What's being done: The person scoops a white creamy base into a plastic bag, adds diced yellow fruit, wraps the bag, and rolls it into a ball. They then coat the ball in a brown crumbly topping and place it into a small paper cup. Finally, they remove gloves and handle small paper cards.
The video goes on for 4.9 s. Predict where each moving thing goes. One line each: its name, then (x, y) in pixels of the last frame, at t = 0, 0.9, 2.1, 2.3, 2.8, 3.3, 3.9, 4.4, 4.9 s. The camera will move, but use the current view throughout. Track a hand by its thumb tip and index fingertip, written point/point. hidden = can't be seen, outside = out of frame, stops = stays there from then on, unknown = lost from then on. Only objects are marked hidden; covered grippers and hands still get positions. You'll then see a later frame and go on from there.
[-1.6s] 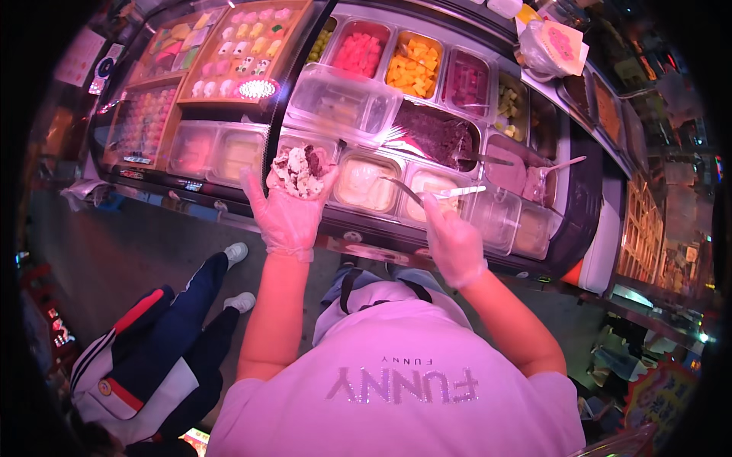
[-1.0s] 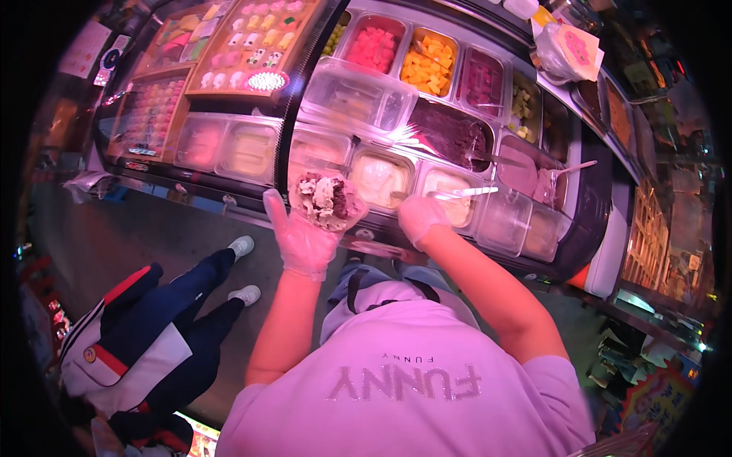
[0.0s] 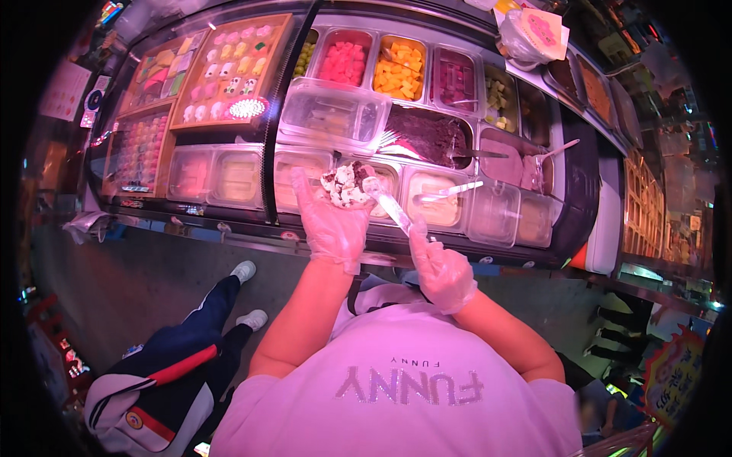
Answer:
dough wrapper filled with cream: (349, 185) (331, 192) (330, 219) (344, 215) (364, 203) (340, 206) (334, 220) (331, 219) (341, 238)
metal spatula for white cream: (395, 211) (373, 225) (400, 203) (415, 201) (419, 209) (417, 190) (388, 203) (373, 203) (373, 203)
clear square plastic lid: (494, 211) (494, 211) (494, 211) (494, 211) (494, 211) (494, 211) (494, 211) (498, 213) (367, 197)
left hand: (295, 174)/(341, 159) (278, 188)/(323, 164) (279, 208)/(323, 190) (296, 190)/(343, 182) (318, 169)/(372, 169) (295, 184)/(339, 174) (283, 196)/(328, 185) (279, 192)/(328, 181) (284, 208)/(337, 199)
right hand: (431, 255)/(415, 228) (418, 259)/(397, 235) (418, 215)/(412, 215) (451, 233)/(443, 207) (471, 238)/(453, 209) (444, 212)/(433, 198) (401, 220)/(404, 214) (509, 229)/(509, 227) (364, 217)/(360, 222)

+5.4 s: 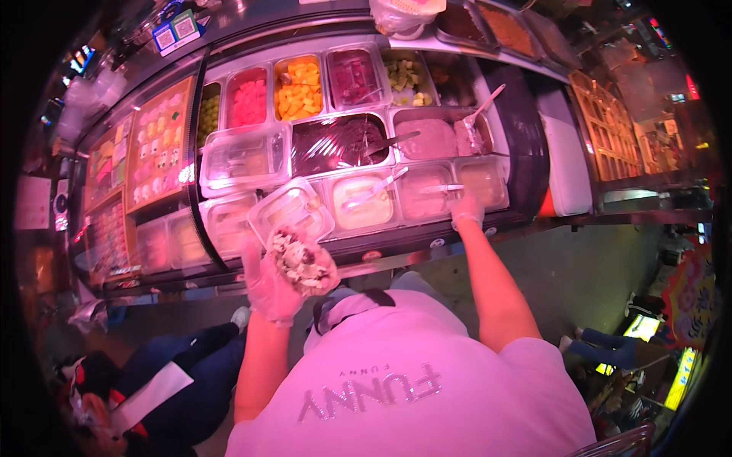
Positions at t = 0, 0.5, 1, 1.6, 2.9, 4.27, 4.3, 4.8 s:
dough wrapper filled with cream: (303, 262) (385, 227) (404, 227) (404, 216) (395, 212) (425, 225) stops
clear square plastic lid: (427, 191) (434, 187) (426, 183) (477, 184) stops
left hand: (241, 243)/(292, 230) (326, 207)/(383, 195) (347, 207)/(396, 203) (356, 182)/(395, 194) (350, 181)/(385, 181) (405, 196)/(421, 195) (404, 197)/(420, 196) (391, 199)/(415, 200)
right hand: (449, 198)/(463, 197) (477, 198)/(472, 199) (454, 186)/(451, 188) (459, 194)/(460, 184) (447, 198)/(430, 191) (438, 199)/(424, 192) (438, 199)/(424, 192) (435, 207)/(425, 190)

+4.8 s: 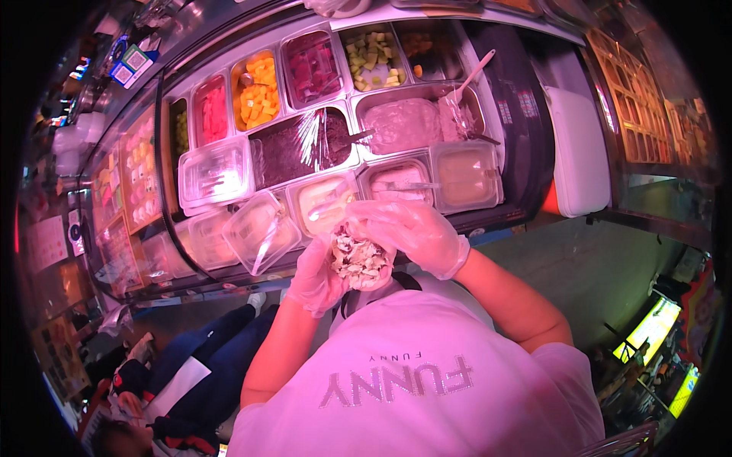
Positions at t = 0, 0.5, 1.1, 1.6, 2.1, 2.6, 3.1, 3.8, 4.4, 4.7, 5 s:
dough wrapper filled with cream: (361, 258) (345, 246) (326, 239) (323, 232) (340, 213) (349, 204) (321, 209) (325, 219) (335, 218) (344, 208) (365, 194)
metal spatula for pink cream: (406, 186) (400, 187) (389, 191) (398, 209) (389, 200) (414, 217) (394, 201) (392, 211) (398, 214) (395, 203) (382, 203)
left hand: (321, 231)/(363, 219) (287, 228)/(336, 221) (269, 233)/(314, 208) (267, 227)/(315, 200) (288, 195)/(332, 179) (302, 190)/(334, 179) (264, 208)/(293, 181) (272, 221)/(307, 192) (285, 217)/(321, 190) (291, 203)/(328, 178) (313, 179)/(362, 163)
right hand: (373, 237)/(358, 218) (420, 187)/(418, 186) (406, 198)/(407, 197) (416, 209)/(420, 212) (427, 229)/(421, 214) (458, 245)/(444, 227) (406, 216)/(408, 211) (409, 217)/(409, 217) (402, 214)/(403, 219) (411, 241)/(407, 231) (404, 246)/(395, 211)

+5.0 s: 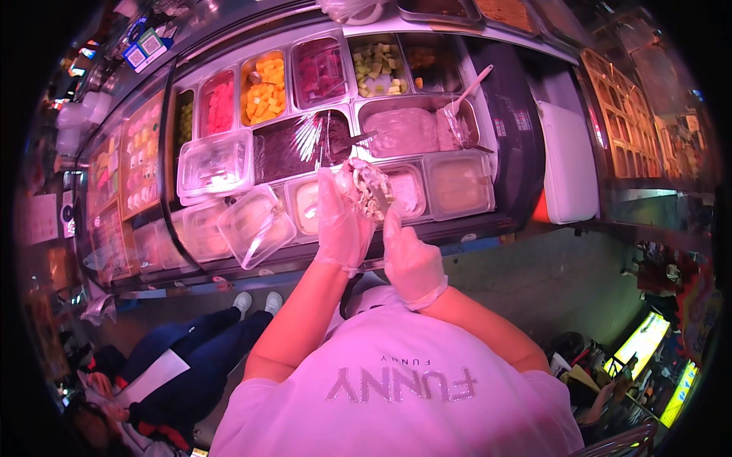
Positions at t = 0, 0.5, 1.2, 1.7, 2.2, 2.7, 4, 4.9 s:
dough wrapper filled with cream: (366, 189) (361, 185) (358, 196) (340, 192) (309, 190) (305, 208) (311, 194) (390, 117)
clear square plastic lid: (459, 184) (459, 184) (459, 184) (459, 184) (459, 184) (460, 180) (400, 192) (401, 194)
metal spatula for pink cream: (381, 200) (381, 223) (411, 192) (412, 200) (401, 208) (399, 201) stops
left hand: (318, 170)/(365, 160) (284, 164)/(364, 152) (286, 168)/(359, 162) (272, 162)/(342, 154) (255, 171)/(306, 159) (239, 204)/(292, 178) (239, 207)/(289, 166) (335, 112)/(379, 105)
right hand: (399, 243)/(394, 207) (418, 264)/(405, 231) (440, 208)/(429, 203) (453, 218)/(447, 228) (416, 218)/(420, 222) (416, 197)/(420, 191) (425, 202)/(429, 199) (420, 94)/(415, 91)

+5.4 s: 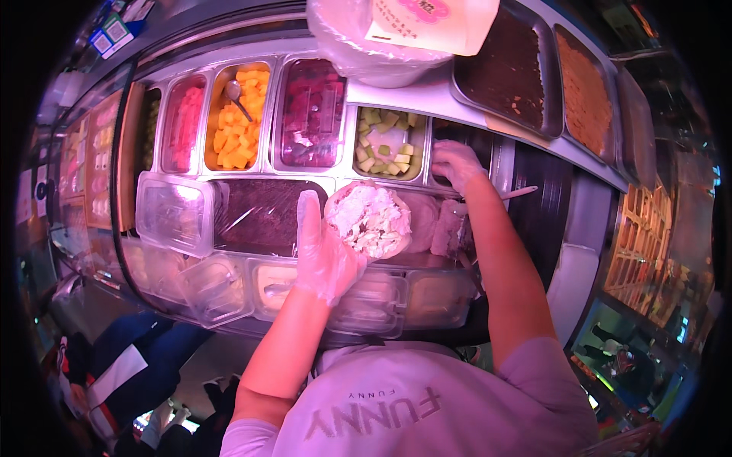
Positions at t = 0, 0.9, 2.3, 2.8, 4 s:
dough wrapper filled with cream: (369, 221) (315, 223) (325, 267) (302, 310) (163, 251)
metal spoon: (238, 99) (238, 99) (238, 99) (238, 99) (252, 93)
orange melon chunk: hidden (322, 229) (336, 268) (309, 312) (163, 261)
pale green melon chunks: hidden hidden (319, 268) (296, 307) (164, 254)
left hand: (300, 193)/(361, 183) (317, 223)/(309, 192) (299, 241)/(322, 218) (272, 290)/(301, 267) (142, 241)/(165, 225)
right hand: (432, 152)/(432, 144) (399, 152)/(394, 147) (345, 266)/(318, 238) (314, 344)/(310, 290) (264, 109)/(280, 101)

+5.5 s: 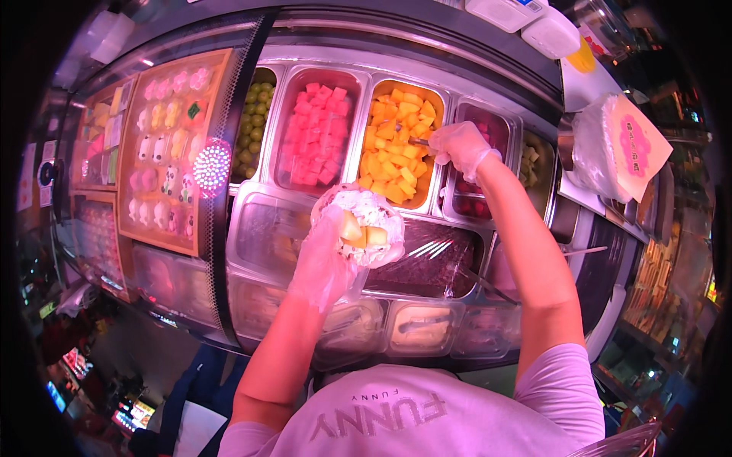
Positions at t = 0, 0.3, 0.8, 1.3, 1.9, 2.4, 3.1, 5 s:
dough wrapper filled with cream: (360, 226) (371, 204) (407, 186) (400, 194) (345, 237) (320, 270) (300, 264) (354, 265)
metal spoon: (416, 141) (426, 139) (424, 157) (417, 165) (423, 135) hidden hidden (397, 126)
orange melon chunk: (359, 239) (368, 211) (407, 188) (396, 202) (345, 245) (321, 282) (303, 273) (355, 271)
pale green melon chunks: (361, 231) (372, 201) (413, 182) (405, 197) (347, 245) (324, 284) (303, 273) (355, 269)
spoonful of diced mango: (391, 133) (398, 123) (401, 164) (387, 182) (335, 227) (311, 269) (292, 258) (341, 255)
left hand: (338, 205)/(349, 188) (338, 172)/(371, 171) (363, 143)/(410, 142) (367, 160)/(401, 153) (310, 214)/(337, 205) (289, 264)/(307, 243) (267, 250)/(294, 236) (316, 249)/(339, 233)
right hand: (435, 145)/(431, 147) (450, 152)/(446, 155) (450, 221)/(454, 191) (450, 228)/(450, 195) (447, 167)/(445, 157) (302, 124)/(301, 120) (259, 152)/(256, 140) (425, 124)/(437, 125)

